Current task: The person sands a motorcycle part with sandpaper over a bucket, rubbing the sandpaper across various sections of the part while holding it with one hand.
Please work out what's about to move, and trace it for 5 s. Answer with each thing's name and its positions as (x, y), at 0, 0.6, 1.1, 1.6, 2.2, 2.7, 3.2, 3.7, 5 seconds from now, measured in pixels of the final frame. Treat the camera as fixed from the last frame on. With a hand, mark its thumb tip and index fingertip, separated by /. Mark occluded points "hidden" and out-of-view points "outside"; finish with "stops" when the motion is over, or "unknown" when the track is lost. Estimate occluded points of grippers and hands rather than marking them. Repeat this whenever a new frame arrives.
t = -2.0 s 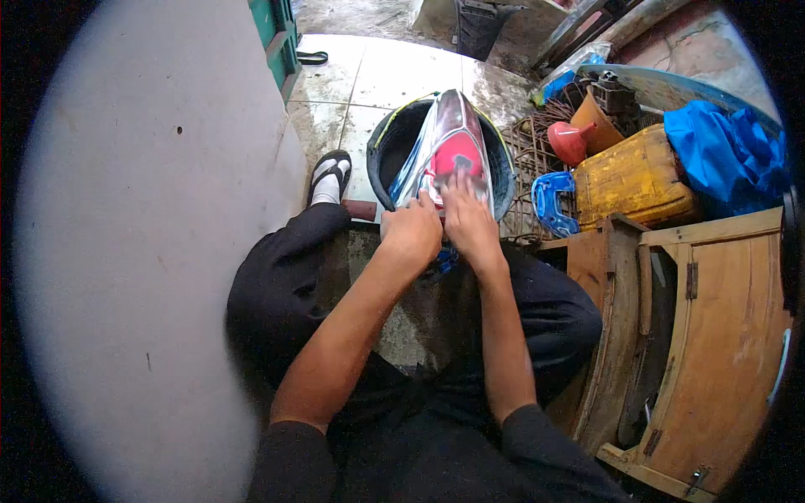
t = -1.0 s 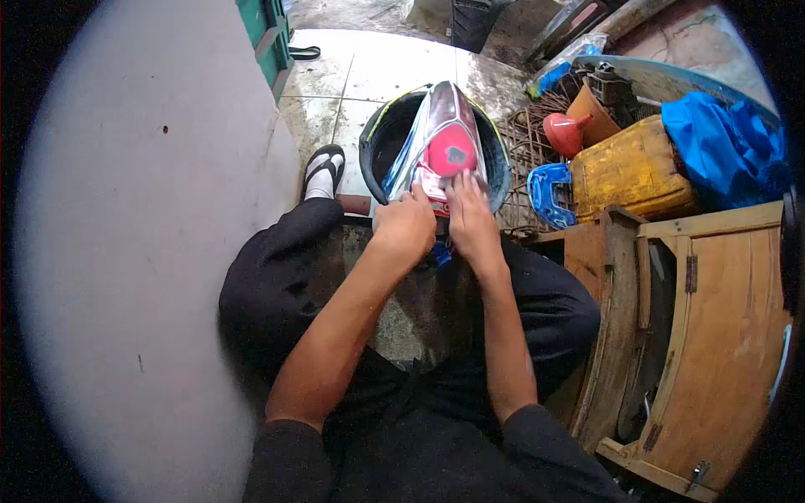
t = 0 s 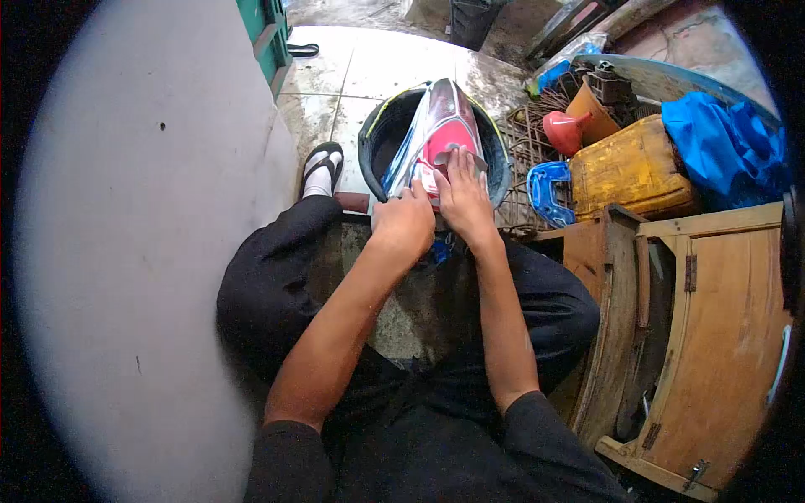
small folded piece of sandpaper: (460, 158) (463, 186) (458, 192) (455, 194) (461, 190) (463, 193) (459, 190) (455, 194) (464, 187)
right hand: (439, 178)/(457, 155) (447, 200)/(446, 180) (442, 210)/(444, 188) (442, 202)/(461, 188) (452, 201)/(474, 183) (458, 203)/(470, 190) (447, 188)/(475, 184) (441, 195)/(470, 188) (467, 203)/(473, 190)

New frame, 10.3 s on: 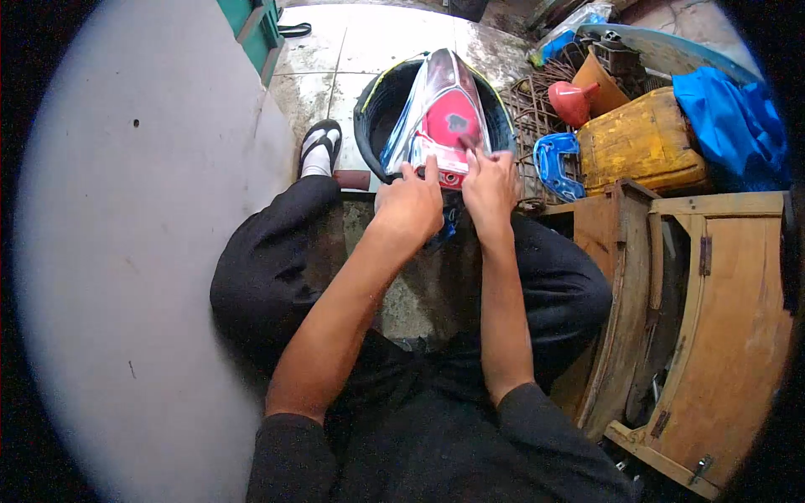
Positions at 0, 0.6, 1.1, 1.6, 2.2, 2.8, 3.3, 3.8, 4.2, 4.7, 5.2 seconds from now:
small folded piece of sandpaper: (469, 145) (476, 134) (476, 137) (468, 148) (466, 133) (467, 133) (460, 145) (458, 141) (457, 132) (452, 132) (435, 135)
right hand: (470, 158)/(475, 153) (478, 145)/(482, 150) (477, 154)/(480, 155) (471, 165)/(474, 161) (471, 148)/(472, 133) (475, 154)/(475, 143) (474, 157)/(475, 148) (469, 152)/(471, 143) (464, 144)/(467, 134) (459, 144)/(463, 138) (446, 148)/(448, 139)

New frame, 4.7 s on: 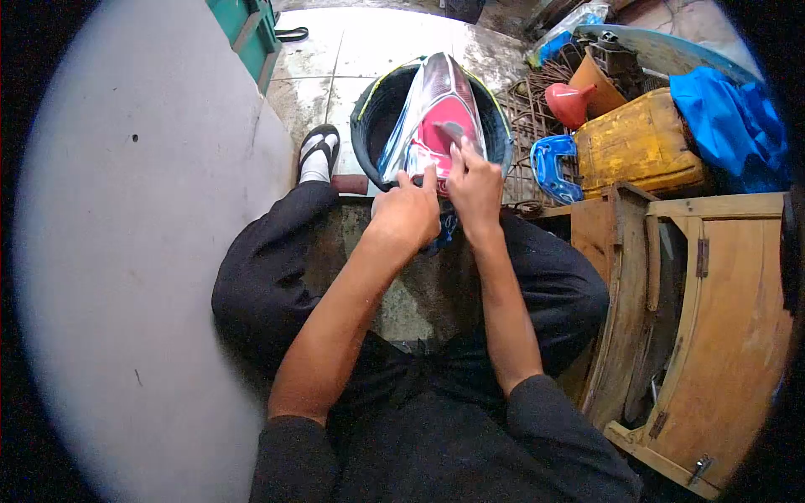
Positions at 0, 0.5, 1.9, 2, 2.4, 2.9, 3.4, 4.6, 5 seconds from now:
small folded piece of sandpaper: (448, 138) (431, 141) (422, 117) (423, 120) (426, 121) (424, 114) (421, 110) (425, 96) (429, 87)
right hand: (455, 150)/(459, 143) (442, 154)/(444, 145) (429, 131)/(429, 116) (432, 133)/(433, 121) (434, 135)/(434, 120) (433, 131)/(434, 117) (431, 122)/(427, 106) (431, 111)/(430, 96) (433, 102)/(434, 89)

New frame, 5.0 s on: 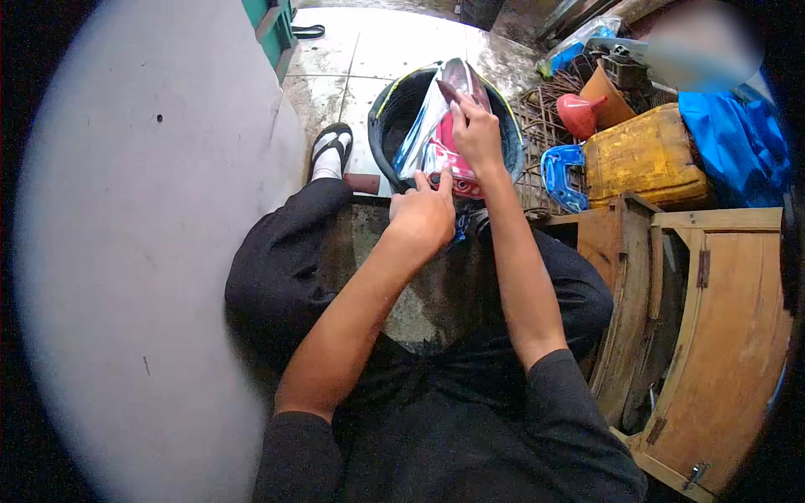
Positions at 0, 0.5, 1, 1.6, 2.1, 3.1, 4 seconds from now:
small folded piece of sandpaper: (449, 92) (448, 95) (448, 100) (444, 117) (442, 118) (465, 157) (445, 157)
left hand: (436, 210)/(437, 167) (438, 211)/(438, 167) (439, 213)/(437, 173) (438, 222)/(437, 169) (433, 223)/(436, 172) (447, 223)/(434, 172) (452, 184)/(451, 160)
right hand: (453, 107)/(454, 94) (451, 108)/(452, 98) (455, 117)/(453, 107) (452, 128)/(449, 120) (450, 128)/(450, 119) (471, 174)/(471, 159) (489, 173)/(499, 162)

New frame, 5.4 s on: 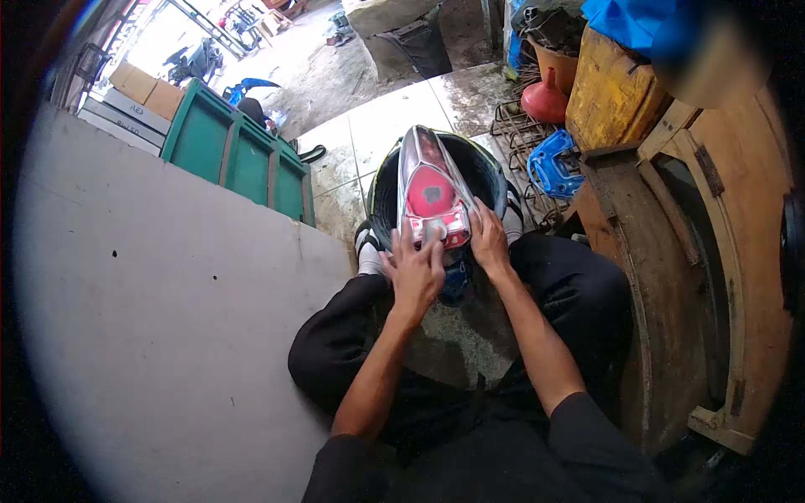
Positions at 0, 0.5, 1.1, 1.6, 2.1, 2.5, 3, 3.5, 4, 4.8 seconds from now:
small folded piece of sandpaper: (431, 233) (406, 224) (428, 222) (405, 218) (409, 217) (393, 214) (405, 211) (394, 211) (397, 214) (409, 211)
left hand: (439, 247)/(438, 233) (432, 241)/(430, 232) (440, 238)/(437, 225) (415, 227)/(408, 215) (423, 226)/(417, 213) (408, 221)/(401, 211) (416, 219)/(411, 207) (414, 222)/(406, 210) (413, 217)/(407, 203) (425, 218)/(409, 201)

